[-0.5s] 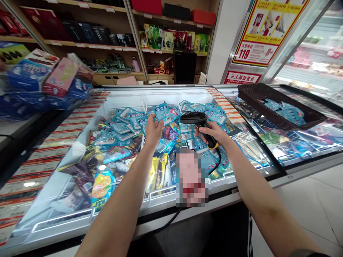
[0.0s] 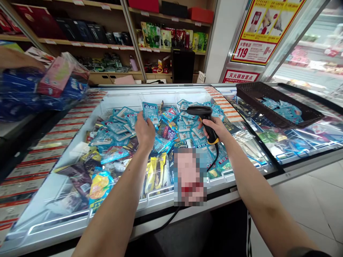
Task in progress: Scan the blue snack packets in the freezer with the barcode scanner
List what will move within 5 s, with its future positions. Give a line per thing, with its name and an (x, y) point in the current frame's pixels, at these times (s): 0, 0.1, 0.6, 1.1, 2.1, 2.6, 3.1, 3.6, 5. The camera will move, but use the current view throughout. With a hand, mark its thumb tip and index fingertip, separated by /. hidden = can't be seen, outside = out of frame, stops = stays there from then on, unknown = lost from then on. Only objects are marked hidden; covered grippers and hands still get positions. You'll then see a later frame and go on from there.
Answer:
black barcode scanner: (205, 118) (207, 117) (213, 117) (211, 118) (209, 119) (207, 122) (204, 124) (203, 125) (194, 111)
blue snack packet: (151, 113) (149, 117) (145, 119) (148, 121) (148, 121) hidden hidden hidden hidden
left hand: (152, 118)/(147, 112) (151, 118)/(142, 110) (159, 124)/(163, 124) (180, 125)/(178, 121) (171, 125)/(164, 123) (159, 119)/(156, 119) stops
right hand: (203, 121)/(201, 122) (205, 119)/(202, 121) (210, 118)/(207, 119) (208, 119)/(206, 121) (206, 121)/(204, 123) (206, 124)/(203, 125) (203, 128)/(201, 130) (202, 129)/(199, 131) (195, 107)/(190, 113)

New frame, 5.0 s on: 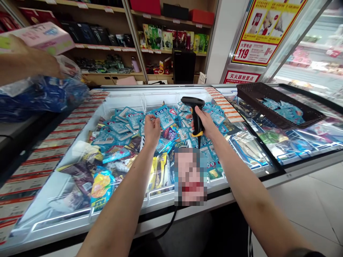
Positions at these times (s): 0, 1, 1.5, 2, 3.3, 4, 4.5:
black barcode scanner: (195, 111) (189, 119) (189, 118) (189, 120) (201, 106) stops
blue snack packet: (164, 118) (162, 115) (162, 114) (160, 114) (150, 123) stops
blue snack packet: hidden hidden hidden hidden hidden (183, 110) (175, 115)
left hand: (160, 117)/(156, 118) (159, 117)/(155, 117) (157, 117)/(154, 117) (156, 116)/(153, 116) (177, 113)/(175, 106) (186, 111)/(182, 110) (179, 114)/(175, 109)
right hand: (196, 107)/(191, 113) (186, 121)/(185, 124) (186, 120)/(184, 124) (186, 122)/(185, 126) (200, 104)/(196, 106) stops

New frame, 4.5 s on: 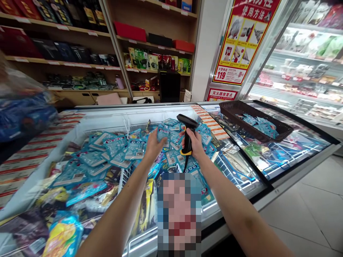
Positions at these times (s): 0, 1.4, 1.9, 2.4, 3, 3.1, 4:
black barcode scanner: (188, 129) (181, 138) (180, 140) (182, 139) stops
blue snack packet: (163, 138) hidden hidden hidden (129, 146) (127, 146) (133, 144)
right hand: (187, 129)/(183, 129) (180, 139)/(178, 144) (178, 140)/(176, 146) (180, 138)/(177, 144) (180, 137)/(178, 141) stops

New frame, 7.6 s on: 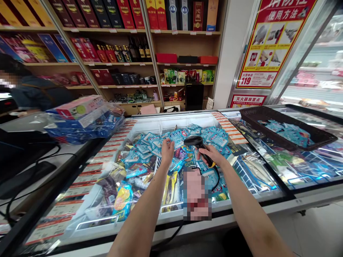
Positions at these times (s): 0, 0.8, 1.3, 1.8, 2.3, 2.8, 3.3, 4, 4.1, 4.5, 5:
black barcode scanner: (199, 146) (198, 146) (198, 147) (199, 142) (206, 142) (207, 142) (205, 142) (200, 149) stops
blue snack packet: (177, 138) (177, 139) (176, 140) (176, 140) (166, 145) (165, 151) (166, 155) hidden hidden hidden hidden
blue snack packet: hidden hidden hidden hidden hidden hidden (194, 149) (179, 144) (178, 143) (177, 143) (171, 142)
right hand: (200, 149)/(198, 153) (198, 151)/(196, 151) (197, 151)/(195, 151) (199, 146)/(195, 146) (204, 144)/(203, 145) (205, 145)/(203, 146) (203, 146)/(201, 147) (200, 154)/(200, 156) (199, 155)/(199, 156) (199, 156)/(198, 156) (199, 154)/(200, 154)

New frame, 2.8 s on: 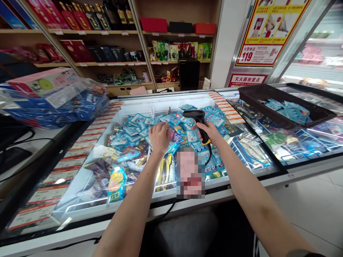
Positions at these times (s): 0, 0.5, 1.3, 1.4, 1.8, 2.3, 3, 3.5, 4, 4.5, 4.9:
black barcode scanner: (199, 121) (198, 121) (192, 128) (192, 129) (191, 129) (193, 126) (201, 121) (201, 121) (199, 122) (193, 125) (192, 125)
blue snack packet: hidden (186, 129) (168, 123) (167, 123) (166, 122) (159, 122) (157, 128) (157, 128) (157, 128) hidden hidden
blue snack packet: hidden hidden hidden hidden hidden hidden hidden (188, 134) (181, 126) (174, 121) (174, 121)
left hand: (170, 129)/(171, 125) (189, 133)/(183, 127) (170, 125)/(165, 131) (169, 124)/(164, 130) (169, 123)/(164, 129) (161, 125)/(159, 124) (186, 134)/(190, 128) (192, 135)/(187, 134) (178, 129)/(172, 122) (176, 128)/(170, 123) (175, 128)/(169, 123)
right hand: (197, 123)/(196, 125) (195, 124)/(194, 126) (191, 134)/(192, 136) (191, 134)/(191, 137) (191, 135)/(190, 136) (191, 133)/(192, 134) (197, 124)/(200, 130) (197, 124)/(200, 130) (195, 125)/(199, 130) (191, 131)/(191, 132) (192, 131)/(192, 132)

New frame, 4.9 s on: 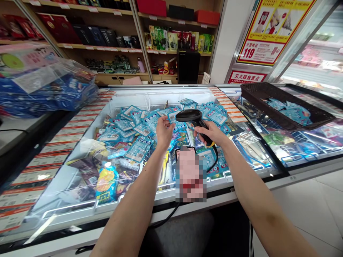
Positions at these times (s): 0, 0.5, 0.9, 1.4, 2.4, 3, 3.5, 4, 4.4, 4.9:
black barcode scanner: (196, 121) (195, 123) (202, 116) (212, 114) (210, 114) (198, 119) (196, 121) (197, 119) (206, 115) (206, 113)
blue snack packet: (174, 116) (171, 115) (167, 115) (164, 124) hidden hidden hidden hidden hidden hidden
blue snack packet: hidden hidden hidden hidden (178, 115) (167, 112) (167, 112) (160, 114) (155, 116) (153, 118)
left hand: (175, 124)/(169, 118) (173, 124)/(167, 120) (166, 119)/(159, 112) (177, 128)/(180, 125) (179, 121)/(173, 120) (166, 119)/(163, 116) (168, 119)/(163, 118) unknown
right hand: (195, 129)/(194, 129) (194, 131)/(194, 134) (199, 121)/(201, 125) (208, 113)/(209, 119) (206, 114)/(207, 121) (198, 122)/(198, 131) (195, 125)/(195, 132) (197, 123)/(197, 130) (204, 115)/(202, 120) (204, 114)/(202, 121)

